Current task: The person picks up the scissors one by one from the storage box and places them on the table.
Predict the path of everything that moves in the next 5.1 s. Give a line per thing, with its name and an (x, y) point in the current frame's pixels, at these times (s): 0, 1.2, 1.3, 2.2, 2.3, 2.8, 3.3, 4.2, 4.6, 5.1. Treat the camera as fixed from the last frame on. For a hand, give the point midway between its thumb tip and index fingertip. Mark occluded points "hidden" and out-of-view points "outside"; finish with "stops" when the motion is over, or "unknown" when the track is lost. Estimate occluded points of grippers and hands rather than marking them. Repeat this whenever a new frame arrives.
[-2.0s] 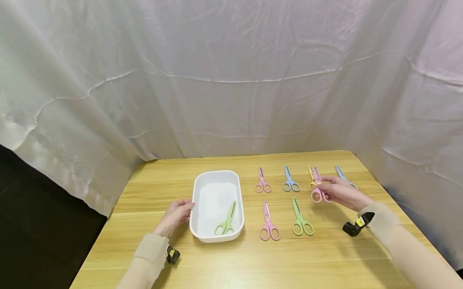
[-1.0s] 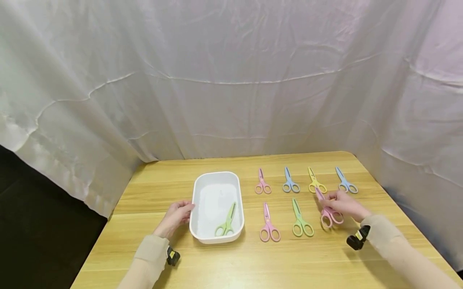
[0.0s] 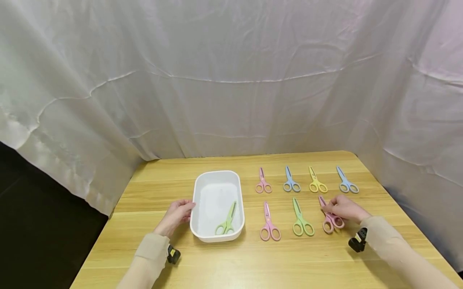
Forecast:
right hand: (326, 212) (329, 212) (329, 213) (326, 205) (325, 203) (304, 193) (264, 189) (223, 203) (220, 211) (220, 219)

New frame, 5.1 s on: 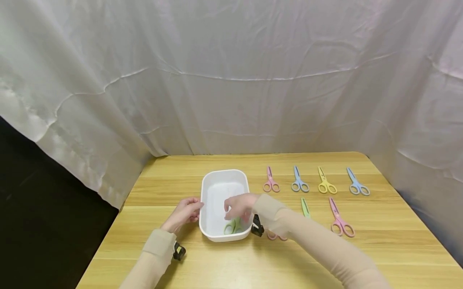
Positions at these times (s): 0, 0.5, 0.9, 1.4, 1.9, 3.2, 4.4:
green scissors: (234, 223) (231, 222) (226, 218) (220, 213) (220, 212) (217, 210) (218, 208)
right hand: (227, 217) (225, 218) (220, 214) (216, 208) (220, 207) (215, 206) (217, 202)

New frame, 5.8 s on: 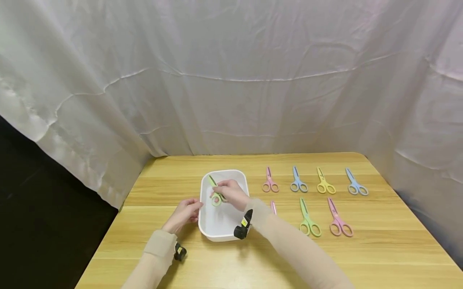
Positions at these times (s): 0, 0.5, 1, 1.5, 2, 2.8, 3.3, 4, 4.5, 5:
green scissors: (216, 192) (227, 191) (240, 190) (259, 189) (276, 193) (303, 193) (323, 196) (351, 206) (363, 214) (370, 217)
white plastic storage box: (224, 206) (224, 206) (224, 206) (226, 204) (230, 199) stops
left hand: (204, 205) (205, 205) (205, 205) (205, 204) (210, 195) (255, 184) (290, 196) (327, 223) (339, 239) (339, 244)
right hand: (214, 189) (224, 189) (237, 186) (257, 186) (274, 190) (302, 191) (323, 193) (351, 204) (364, 213) (371, 216)

